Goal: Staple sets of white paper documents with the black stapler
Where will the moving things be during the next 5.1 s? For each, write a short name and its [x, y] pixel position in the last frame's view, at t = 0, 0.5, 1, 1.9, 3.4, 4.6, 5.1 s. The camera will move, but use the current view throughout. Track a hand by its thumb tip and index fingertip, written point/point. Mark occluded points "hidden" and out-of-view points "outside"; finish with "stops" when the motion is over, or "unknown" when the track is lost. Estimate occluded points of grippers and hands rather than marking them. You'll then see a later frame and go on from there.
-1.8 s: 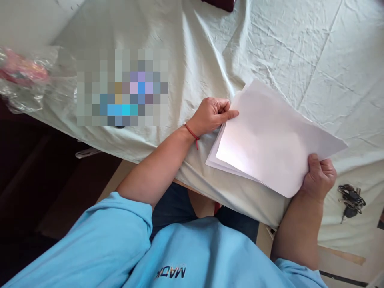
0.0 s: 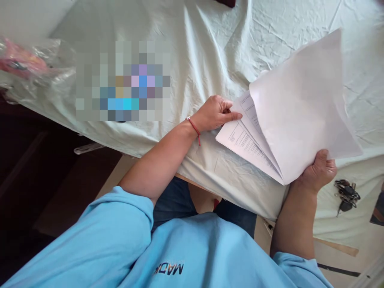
stack of white paper documents: [293, 118] [292, 119] [293, 119] [288, 123] [301, 141] [292, 133] [285, 135]
left hand: [243, 117]/[226, 117] [243, 130]/[233, 122] [246, 116]/[234, 118] [246, 114]/[233, 117] [246, 113]/[236, 115] [244, 136]/[237, 126] [247, 104]/[239, 116]
right hand: [325, 146]/[319, 152] [323, 147]/[321, 151] [318, 155]/[325, 156] [310, 157]/[321, 155] [324, 167]/[333, 158] [296, 163]/[316, 160] [294, 158]/[307, 156]

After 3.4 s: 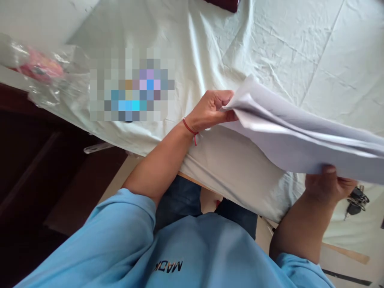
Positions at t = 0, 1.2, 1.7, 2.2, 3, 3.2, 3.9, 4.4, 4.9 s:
stack of white paper documents: [303, 140] [294, 133] [288, 135] [274, 154] [272, 159] [271, 159] [275, 159] [273, 167] [280, 140]
left hand: [247, 112]/[238, 115] [246, 136]/[239, 126] [248, 104]/[241, 116] [234, 117]/[235, 121] [236, 120]/[232, 122] [238, 119]/[236, 122] [234, 117]/[249, 107] [236, 119]/[253, 108] [250, 91]/[241, 115]
right hand: [328, 167]/[338, 158] [300, 163]/[320, 161] [298, 159]/[311, 157] [291, 165]/[297, 165] [307, 156]/[306, 159] [309, 155]/[308, 157] [315, 159]/[318, 162] [308, 159]/[309, 161] [320, 150]/[320, 164]

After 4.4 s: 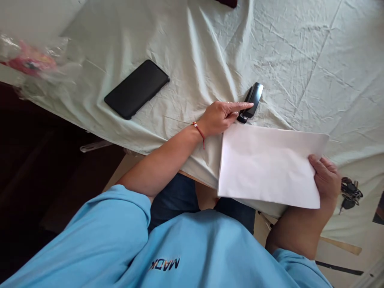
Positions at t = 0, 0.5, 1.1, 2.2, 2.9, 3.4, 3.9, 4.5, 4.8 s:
stack of white paper documents: [271, 165] [278, 138] [282, 131] [281, 124] [277, 125] [278, 122] [276, 122] [278, 121] [280, 119]
left hand: [235, 117]/[252, 106] [250, 89]/[241, 113] [241, 121]/[233, 122] [242, 118]/[227, 119] unknown
right hand: [306, 157]/[306, 158] [317, 148]/[316, 161] [321, 147]/[318, 159] [322, 146]/[320, 147] [313, 145]/[310, 145] [313, 145]/[314, 146] [315, 145]/[313, 146] [315, 145]/[316, 145] [316, 146]/[316, 146]

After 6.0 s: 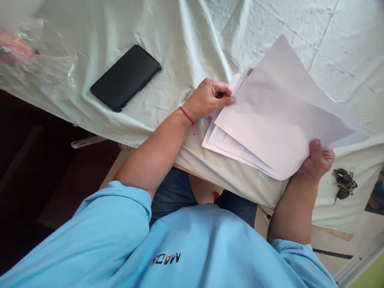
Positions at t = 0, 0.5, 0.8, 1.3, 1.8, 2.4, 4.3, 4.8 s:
stack of white paper documents: [279, 114] [273, 118] [274, 121] [265, 121] [261, 127] [262, 123] [256, 138] [272, 113]
left hand: [236, 104]/[225, 103] [237, 92]/[219, 97] [242, 89]/[218, 97] [246, 90]/[238, 93] [232, 69]/[234, 95] [243, 92]/[238, 82] unknown
right hand: [315, 139]/[312, 142] [311, 137]/[311, 141] [312, 139]/[312, 143] [310, 139]/[308, 144] [304, 139]/[305, 146] [307, 138]/[316, 135] [300, 148]/[295, 150] [279, 152]/[291, 147]

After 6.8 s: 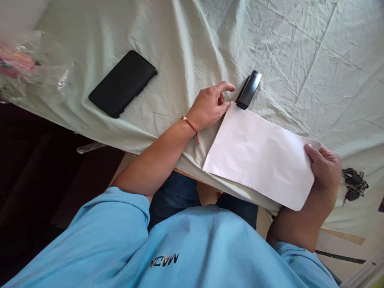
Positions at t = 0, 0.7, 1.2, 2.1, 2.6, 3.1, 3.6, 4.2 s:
stack of white paper documents: [262, 154] [259, 153] [264, 148] [252, 153] [248, 157] [248, 157] [247, 159] [244, 175]
black stapler: [249, 90] [249, 90] [249, 90] [249, 90] [249, 90] [249, 90] [249, 90] [218, 96]
left hand: [227, 105]/[236, 93] [231, 107]/[246, 90] [241, 109]/[236, 104] [226, 102]/[230, 93] [192, 140]/[183, 116] [183, 152]/[177, 129] [219, 106]/[217, 91] [227, 108]/[222, 90]
right hand: [301, 144]/[302, 147] [300, 145]/[301, 147] [321, 143]/[319, 147] [295, 144]/[297, 146] [296, 157]/[296, 165] [293, 161]/[292, 163] [283, 177]/[282, 175] [282, 184]/[279, 178]

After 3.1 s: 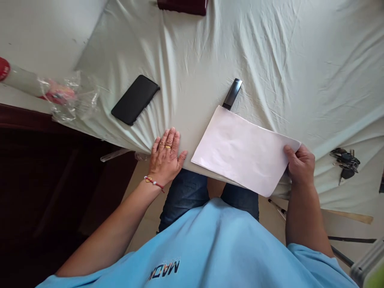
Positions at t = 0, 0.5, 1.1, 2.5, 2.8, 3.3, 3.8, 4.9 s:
stack of white paper documents: [244, 150] [243, 151] [242, 165] [236, 160] [238, 157] [240, 157] [243, 164] [240, 166]
black stapler: [233, 94] [233, 94] [208, 99] [207, 117] stops
left hand: [185, 151]/[179, 132] [210, 106]/[207, 95] [218, 108]/[213, 94] [204, 154]/[193, 159] [209, 159]/[199, 154] [202, 151]/[190, 157] [198, 147]/[191, 155] [196, 144]/[194, 152]
right hand: [282, 146]/[284, 149] [276, 162]/[277, 162] [275, 168]/[274, 165] [276, 148]/[277, 155] [275, 149]/[282, 161] [280, 150]/[284, 163] [283, 154]/[284, 163] [280, 156]/[282, 165]

